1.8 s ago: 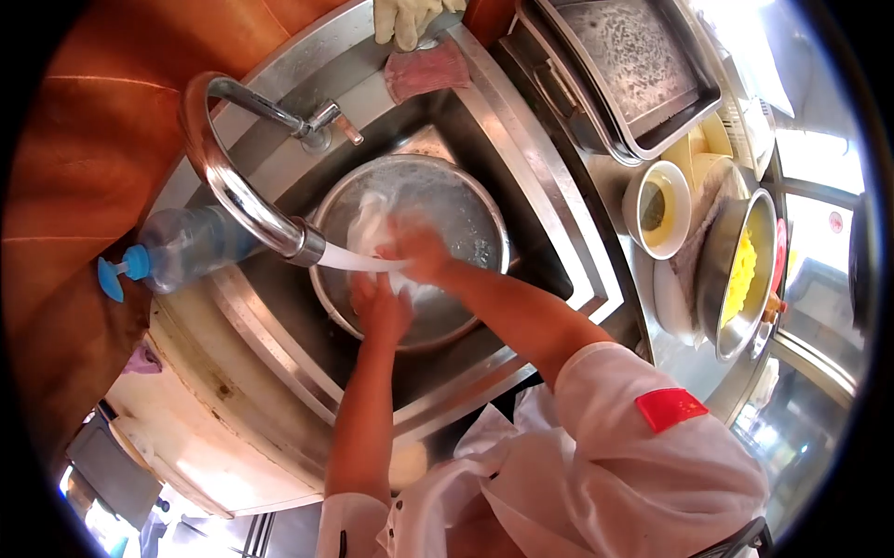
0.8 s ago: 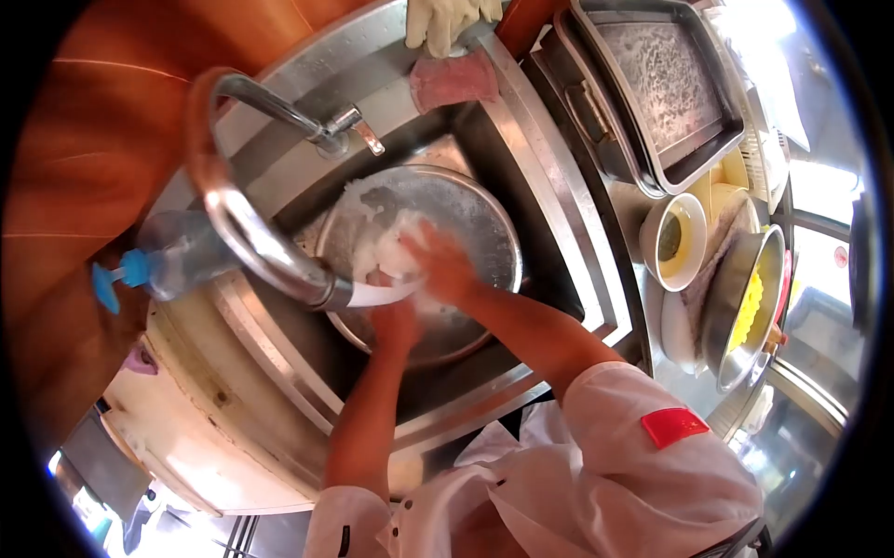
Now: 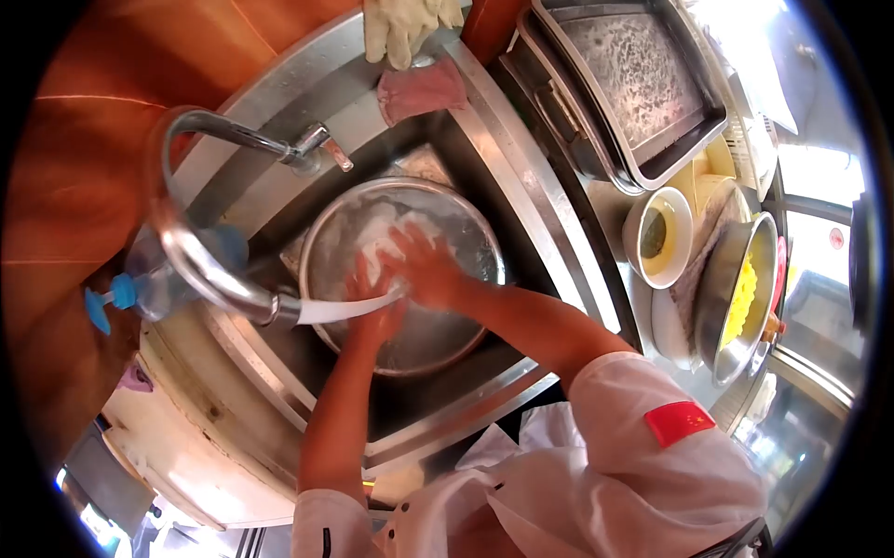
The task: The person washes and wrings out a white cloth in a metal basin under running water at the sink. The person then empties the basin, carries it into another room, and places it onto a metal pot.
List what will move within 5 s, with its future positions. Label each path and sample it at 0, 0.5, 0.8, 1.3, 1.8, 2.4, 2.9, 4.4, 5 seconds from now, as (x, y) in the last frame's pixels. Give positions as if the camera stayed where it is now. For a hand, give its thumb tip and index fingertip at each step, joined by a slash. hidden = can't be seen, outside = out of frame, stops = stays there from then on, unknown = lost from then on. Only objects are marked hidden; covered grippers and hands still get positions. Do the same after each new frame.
white cloth garment: (387, 244) (383, 243) (394, 257) (385, 258) (379, 263) (384, 261) (385, 251) (380, 270) (387, 315)
left hand: (398, 299)/(388, 262) (389, 259)/(374, 227) (387, 303)/(388, 265) (377, 268)/(368, 246) (393, 302)/(383, 278) (382, 298)/(372, 257) (379, 269)/(377, 252) (350, 275)/(382, 260) (386, 342)/(377, 322)
right hand: (407, 287)/(386, 249) (394, 251)/(394, 236) (421, 278)/(403, 238) (396, 248)/(389, 233) (416, 275)/(388, 256) (413, 273)/(395, 239) (402, 260)/(398, 245) (362, 342)/(382, 345) (421, 268)/(422, 265)

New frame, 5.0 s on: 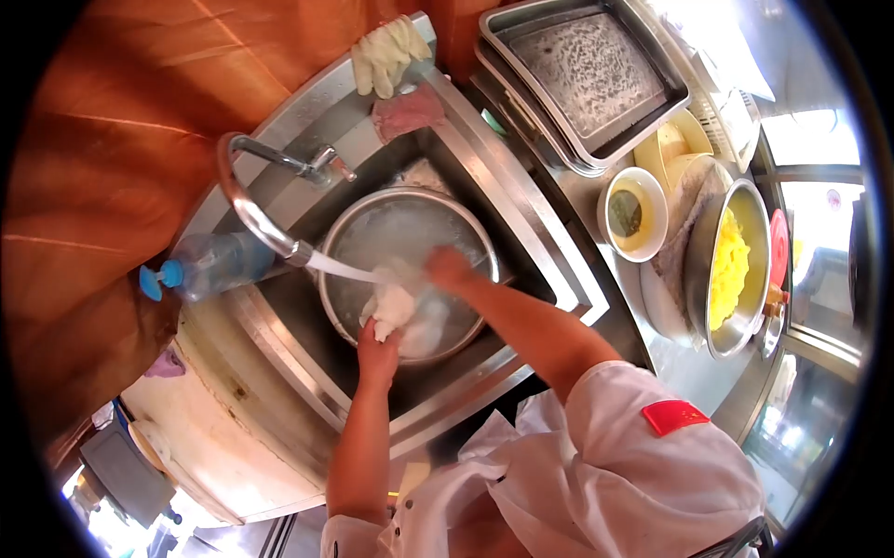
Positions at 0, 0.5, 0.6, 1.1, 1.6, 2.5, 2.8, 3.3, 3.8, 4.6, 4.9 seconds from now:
white cloth garment: (394, 304) (362, 345) (357, 356) (350, 378) (388, 350) (400, 543) (433, 540) outside outside outside outside
chrome faucet handle: (338, 165) (331, 156) (317, 155) (319, 155) (322, 169) (322, 169) (322, 169) hidden hidden hidden hidden
left hand: (393, 327)/(386, 311) (365, 382)/(352, 361) (359, 398)/(342, 378) (348, 419)/(322, 402) (358, 390)/(344, 333) unknown
right hand: (425, 267)/(427, 265) (318, 151)/(325, 177) (311, 128)/(312, 155) (310, 127)/(310, 137) (410, 322)/(384, 279) (470, 431)/(442, 380) (536, 447)/(489, 404) unknown

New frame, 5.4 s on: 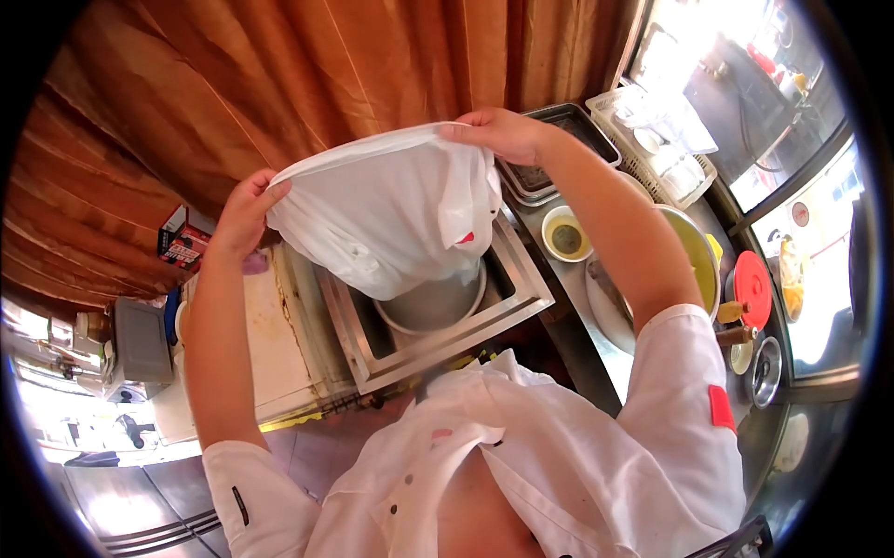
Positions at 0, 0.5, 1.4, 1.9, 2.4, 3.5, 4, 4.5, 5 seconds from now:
white cloth garment: (388, 209) (403, 224) (376, 210) (362, 199) (340, 157) (306, 153) (342, 127) (387, 225) (381, 204)
left hand: (285, 181)/(291, 184) (352, 181)/(361, 180) (331, 163)/(352, 145) (302, 183)/(313, 161) (393, 229)/(359, 192) (413, 193)/(341, 179) (396, 195)/(386, 179) (383, 216)/(390, 197) (373, 209)/(392, 184)
right hand: (442, 138)/(441, 150) (418, 151)/(413, 158) (383, 165)/(371, 136) (347, 100)/(350, 97) (252, 50)/(257, 56) outside/(223, 3) (292, 1)/outside (481, 201)/(486, 183) (384, 214)/(376, 161)

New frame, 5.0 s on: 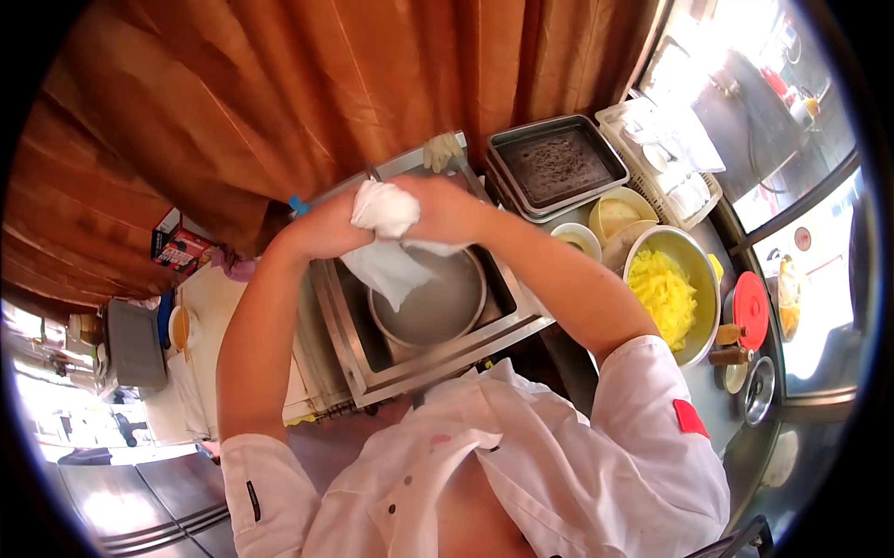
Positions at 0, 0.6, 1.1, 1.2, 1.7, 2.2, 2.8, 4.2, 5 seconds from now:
white cloth garment: (387, 230) (367, 187) (373, 160) (385, 164) (396, 234) (404, 227) (383, 207) (376, 191) (374, 218)
left hand: (379, 237)/(399, 208) (428, 249)/(408, 201) (388, 214)/(380, 196) (368, 209)/(363, 191) (384, 212)/(383, 180) (402, 214)/(375, 160) (387, 227)/(390, 209) (371, 214)/(356, 196) (393, 249)/(398, 229)
right hand: (390, 242)/(383, 182) (313, 146)/(324, 95) (374, 97)/(385, 79) (420, 114)/(425, 92) (431, 270)/(441, 198) (403, 207)/(396, 170) (382, 165)/(375, 152) (383, 155)/(375, 148) (385, 168)/(375, 170)

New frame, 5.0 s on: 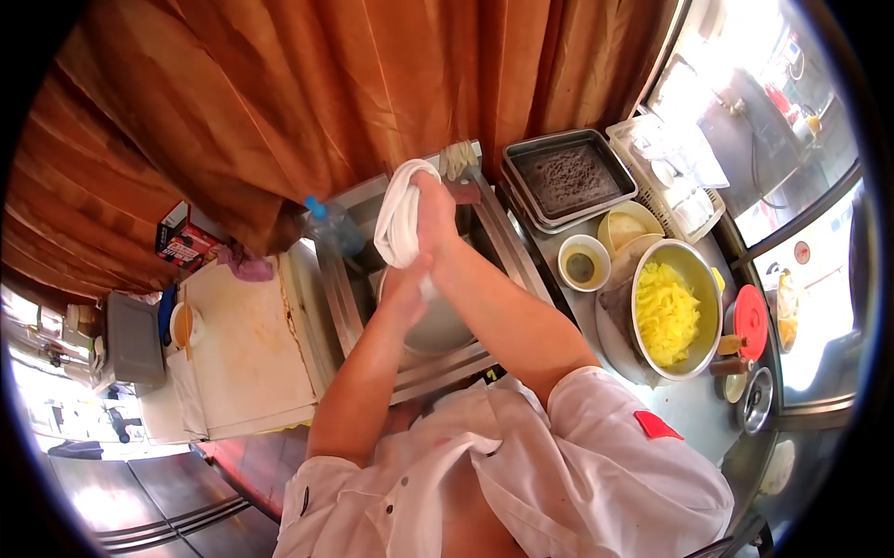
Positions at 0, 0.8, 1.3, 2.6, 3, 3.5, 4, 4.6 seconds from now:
white cloth garment: (401, 220) (391, 250) (468, 245) (431, 286) (468, 244) (455, 274) (447, 274) (434, 265)
left hand: (421, 253)/(423, 233) (387, 257)/(416, 238) (436, 265)/(487, 262) (431, 293)/(443, 300) (438, 269)/(487, 268) (474, 291)/(465, 275) (451, 298)/(429, 264) (413, 268)/(458, 265)
right hand: (415, 171)/(404, 173) (440, 252)/(460, 205) (472, 206)/(471, 181) (452, 255)/(446, 229) (519, 207)/(439, 184) (435, 252)/(446, 231) (442, 260)/(461, 254) (492, 211)/(428, 219)

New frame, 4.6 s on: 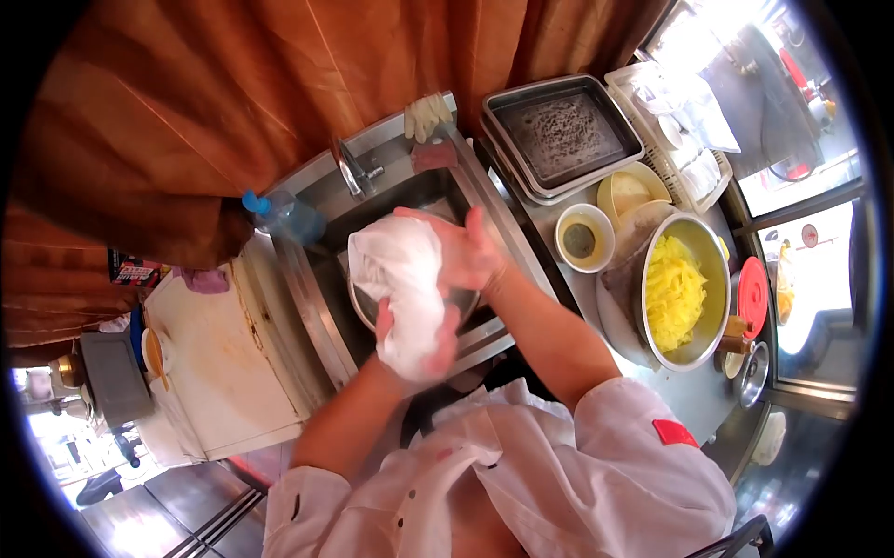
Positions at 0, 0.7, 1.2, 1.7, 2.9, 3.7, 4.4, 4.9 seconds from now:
white cloth garment: (405, 290) (433, 314) (416, 276) (418, 300) (418, 266) (424, 301) (416, 281) (455, 288)
left hand: (378, 299)/(438, 291) (446, 353)/(454, 322) (443, 301)/(414, 275) (419, 305)/(436, 307) (436, 290)/(403, 263) (413, 311)/(411, 273) (415, 310)/(429, 314) (435, 352)/(475, 361)
right hand: (480, 209)/(393, 217) (408, 293)/(410, 273) (405, 254)/(412, 244) (417, 228)/(393, 247) (405, 236)/(417, 218) (426, 264)/(443, 261) (462, 224)/(420, 233) (472, 256)/(404, 211)

